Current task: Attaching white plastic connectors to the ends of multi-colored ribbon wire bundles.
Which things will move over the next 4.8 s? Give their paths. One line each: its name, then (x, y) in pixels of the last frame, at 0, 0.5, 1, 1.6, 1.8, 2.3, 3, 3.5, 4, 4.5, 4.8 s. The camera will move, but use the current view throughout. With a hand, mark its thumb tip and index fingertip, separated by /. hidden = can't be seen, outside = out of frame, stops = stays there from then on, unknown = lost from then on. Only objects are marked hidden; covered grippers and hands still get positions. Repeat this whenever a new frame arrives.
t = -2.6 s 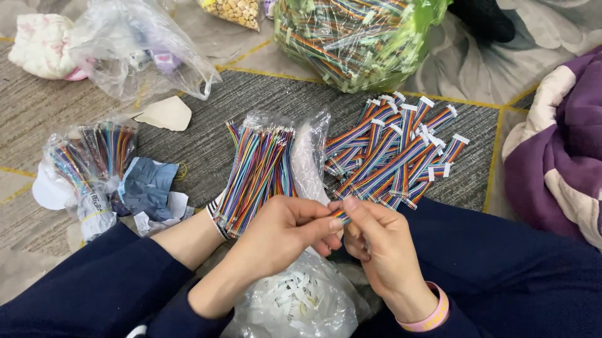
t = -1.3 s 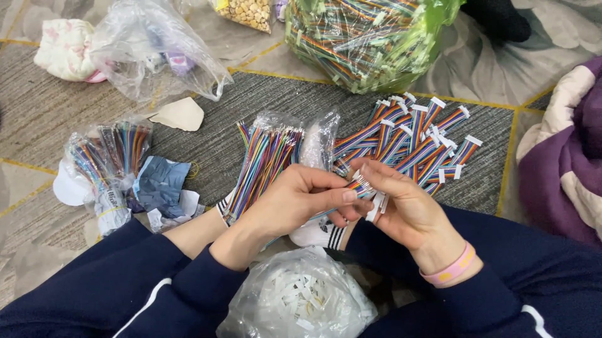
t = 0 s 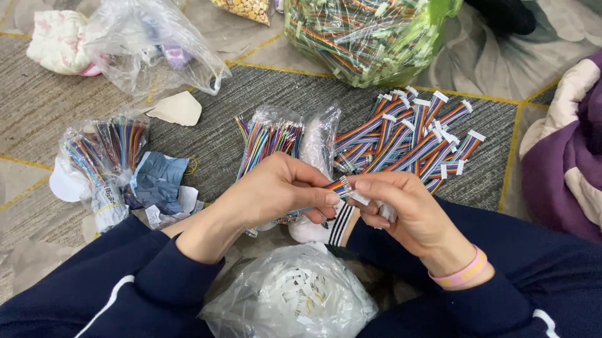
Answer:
rainbow ribbon cable: (339, 189) (342, 187) (343, 195) (335, 206) (337, 209) (337, 207) (334, 210) stops
white plastic connector: (358, 197) (361, 197) (353, 196) (355, 205) (351, 205) (357, 207) (346, 201) (343, 203) stops
handful of white connectors: (387, 213) (382, 218) (377, 223) (388, 220) (386, 220) (381, 219) (385, 220) (383, 217) (374, 204) stops
left hand: (331, 202)/(337, 201) (340, 197)/(343, 200) (334, 207)/(342, 205) (330, 217)/(334, 218) (330, 218)/(334, 218) (330, 216)/(335, 215) (326, 222)/(331, 221) (323, 219)/(326, 222) (321, 219)/(324, 222) (320, 217)/(322, 223) (321, 217)/(329, 225)
right hand: (362, 189)/(345, 179) (356, 181)/(348, 182) (353, 199)/(338, 186) (361, 200)/(347, 190) (355, 198)/(346, 195) (356, 196)/(346, 196) (357, 209)/(345, 197) (353, 213)/(342, 198) (350, 214)/(341, 199) (342, 211)/(339, 201) (345, 212)/(341, 202)

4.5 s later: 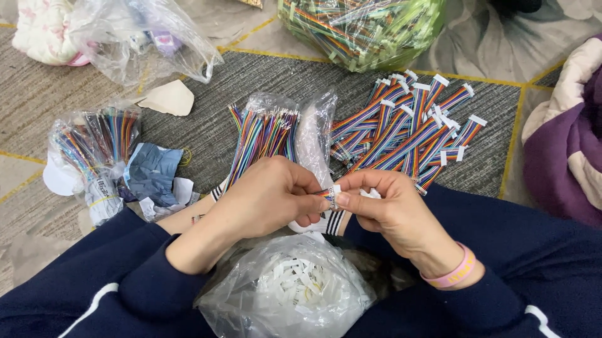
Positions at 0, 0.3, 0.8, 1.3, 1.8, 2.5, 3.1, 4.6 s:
rainbow ribbon cable: (325, 197) (328, 200) (328, 199) (324, 198) (321, 204) (321, 206) (317, 213) (311, 219)

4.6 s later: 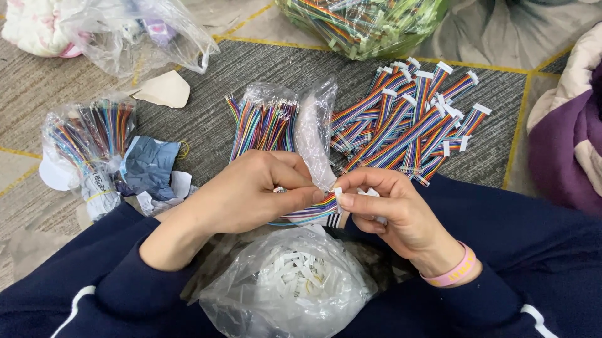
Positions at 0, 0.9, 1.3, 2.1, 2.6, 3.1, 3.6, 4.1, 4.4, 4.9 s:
rainbow ribbon cable: (310, 212) (313, 209) (315, 208) (298, 188) (299, 191) (320, 199) (275, 238) (318, 209) (290, 231) (268, 262)
handful of white connectors: (371, 194) (366, 198) (367, 200) (382, 215) (371, 198) (367, 199) stops
left hand: (316, 199)/(309, 209) (318, 198)/(306, 208) (318, 198)/(309, 207) (321, 195)/(324, 175) (311, 200)/(311, 196) (312, 202)/(311, 203) (306, 205)/(305, 206) stops
right hand: (348, 201)/(340, 193) (339, 204)/(336, 200) (338, 206)/(336, 200) (350, 192)/(342, 184) (343, 200)/(335, 199) (340, 201)/(332, 202) (340, 206)/(331, 204) (340, 207)/(333, 210) (339, 205)/(329, 204) (339, 205)/(330, 204)

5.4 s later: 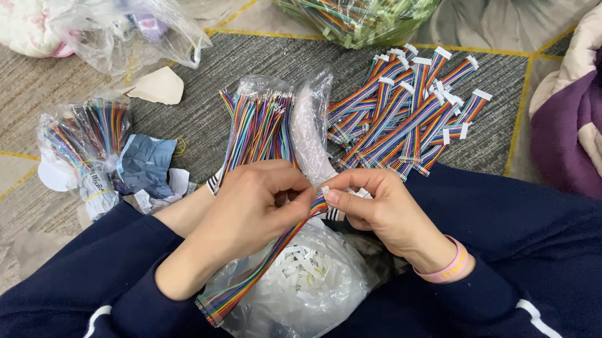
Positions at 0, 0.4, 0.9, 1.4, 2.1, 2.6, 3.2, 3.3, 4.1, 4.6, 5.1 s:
rainbow ribbon cable: (265, 259) (267, 262) (311, 194) (319, 192) (311, 201) (318, 200) (319, 201) (318, 202) (324, 200) (324, 197) (335, 204)
white plastic connector: (325, 192) (324, 192) (335, 179) (329, 184) (334, 185) (333, 195) (333, 196) (333, 196) (331, 189) (337, 195) (342, 192)
handful of white connectors: (360, 193) (358, 195) hidden hidden (372, 216) (374, 216) (373, 218) (373, 218) (375, 201) (376, 190) (379, 193)
left hand: (308, 199)/(303, 200) (308, 199)/(305, 201) (296, 201)/(298, 196) (313, 199)/(305, 206) (302, 196)/(303, 186) (306, 195)/(306, 188) (305, 200)/(306, 193) (305, 200)/(304, 195) (316, 196)/(316, 185) (311, 190)/(324, 215) (331, 212)/(327, 231)
right hand: (331, 198)/(324, 200) (329, 199)/(322, 200) (340, 183)/(329, 181) (336, 189)/(328, 186) (341, 189)/(329, 183) (340, 192)/(335, 192) (340, 193)/(336, 195) (339, 194)/(335, 196) (341, 191)/(332, 190) (348, 200)/(335, 188) (346, 196)/(330, 192)

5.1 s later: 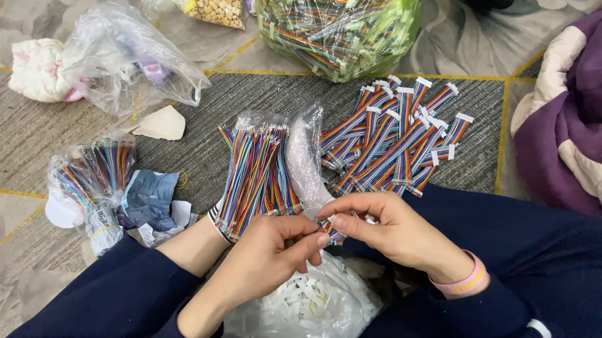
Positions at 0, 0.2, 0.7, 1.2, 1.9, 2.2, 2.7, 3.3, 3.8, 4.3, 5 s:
rainbow ribbon cable: (326, 231) (330, 230) (327, 237) (329, 232) (329, 235) (392, 166) (366, 178) hidden hidden hidden hidden
white plastic connector: (332, 220) (336, 212) (337, 213) (337, 214) (356, 189) (428, 124) hidden hidden hidden hidden hidden
clear bag of unfinished ribbon wires: (256, 173) (256, 173) (256, 173) (256, 173) (256, 173) (256, 173) (259, 190) (263, 179) (268, 189) (264, 205) (264, 196)
clear bag of white connectors: (301, 300) (301, 300) (301, 300) (301, 300) (301, 300) (301, 300) (301, 300) (301, 300) outside outside outside
left hand: (322, 240)/(320, 259) (326, 232)/(317, 253) (323, 235)/(326, 249) (324, 240)/(321, 249) (335, 230)/(338, 233) (366, 186)/(351, 194) (244, 205)/(224, 180) (243, 199)/(228, 186) (259, 206)/(251, 198) (301, 240)/(250, 229) (307, 221)/(248, 211)
right hand: (336, 224)/(321, 220) (341, 216)/(329, 218) (342, 217)/(328, 215) (342, 218)/(330, 212) (364, 196)/(356, 201) (430, 138)/(421, 134) (384, 157)/(374, 158) (314, 223)/(306, 222) (299, 244)/(301, 251) (301, 273)/(306, 271) (299, 299)/(281, 290)

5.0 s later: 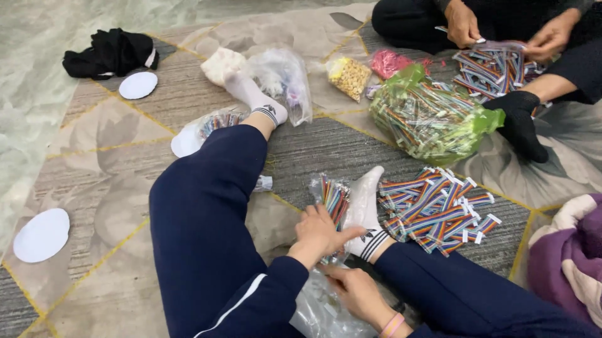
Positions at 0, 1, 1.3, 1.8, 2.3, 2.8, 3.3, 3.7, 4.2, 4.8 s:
handful of white connectors: hidden hidden hidden hidden hidden hidden hidden hidden (453, 187) (397, 231)
clear bag of unfinished ribbon wires: (332, 205) (339, 208) (339, 212) (335, 196) (368, 193) (378, 189) (370, 181) (373, 186) (375, 195) (390, 172)
clear bag of white connectors: (325, 308) (350, 311) (362, 328) (542, 300) (561, 181) (523, 155) stops
left hand: (361, 232)/(315, 209) (347, 226)/(326, 217) (341, 228)/(331, 228) (339, 208)/(342, 204) (370, 194)/(365, 194) (372, 189)/(349, 181) (379, 186)/(357, 190) (375, 194)/(359, 181) (361, 210)/(353, 210) (382, 209)/(388, 184)
right hand: (333, 285)/(321, 272) (346, 323)/(342, 320) (381, 315)/(367, 303) outside outside (417, 190)/(423, 192) (376, 204)/(370, 202) (397, 201)/(402, 198) (446, 180)/(443, 176) (390, 210)/(376, 222)

